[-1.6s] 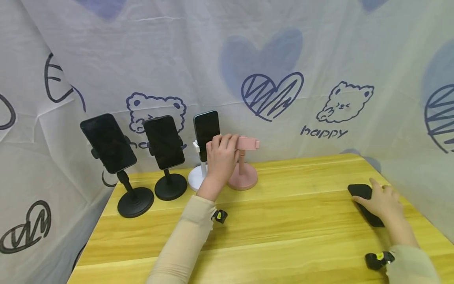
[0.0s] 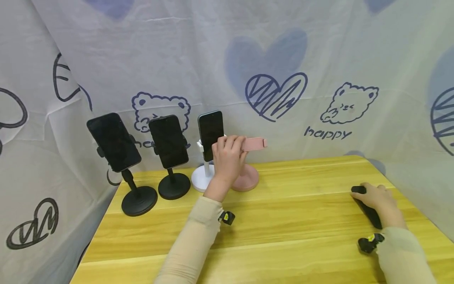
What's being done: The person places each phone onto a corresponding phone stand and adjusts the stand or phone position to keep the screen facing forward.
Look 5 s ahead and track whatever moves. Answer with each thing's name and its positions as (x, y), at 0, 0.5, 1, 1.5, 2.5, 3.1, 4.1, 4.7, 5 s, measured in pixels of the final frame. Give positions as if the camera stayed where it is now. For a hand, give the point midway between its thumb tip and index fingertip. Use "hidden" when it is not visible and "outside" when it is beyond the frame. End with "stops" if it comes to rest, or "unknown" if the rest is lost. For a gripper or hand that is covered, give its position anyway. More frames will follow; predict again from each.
black smartphone: (369, 207) (366, 203) (365, 199) (361, 190) (342, 176) (325, 171) (304, 164) (285, 158) (278, 155)
right hand: (348, 186) (347, 182) (345, 177) (342, 168) (325, 156) (309, 153) (288, 145) (271, 139) (266, 136)

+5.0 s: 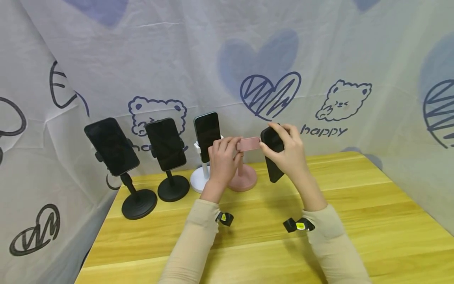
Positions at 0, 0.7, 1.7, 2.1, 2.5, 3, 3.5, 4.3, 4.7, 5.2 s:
black smartphone: (274, 153) (259, 144) (251, 140) (253, 140) (254, 140) stops
right hand: (261, 135) (247, 126) (239, 121) (240, 121) (241, 122) (242, 123) stops

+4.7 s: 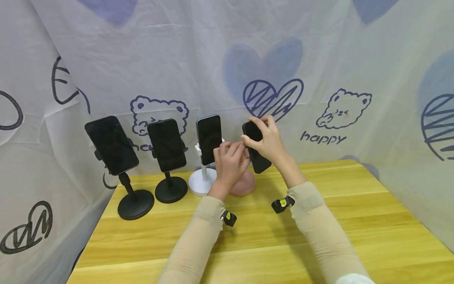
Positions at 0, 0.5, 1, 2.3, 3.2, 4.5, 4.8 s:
left hand: (244, 148) (244, 149) (245, 149) (246, 149) (244, 149) (237, 154) (236, 157)

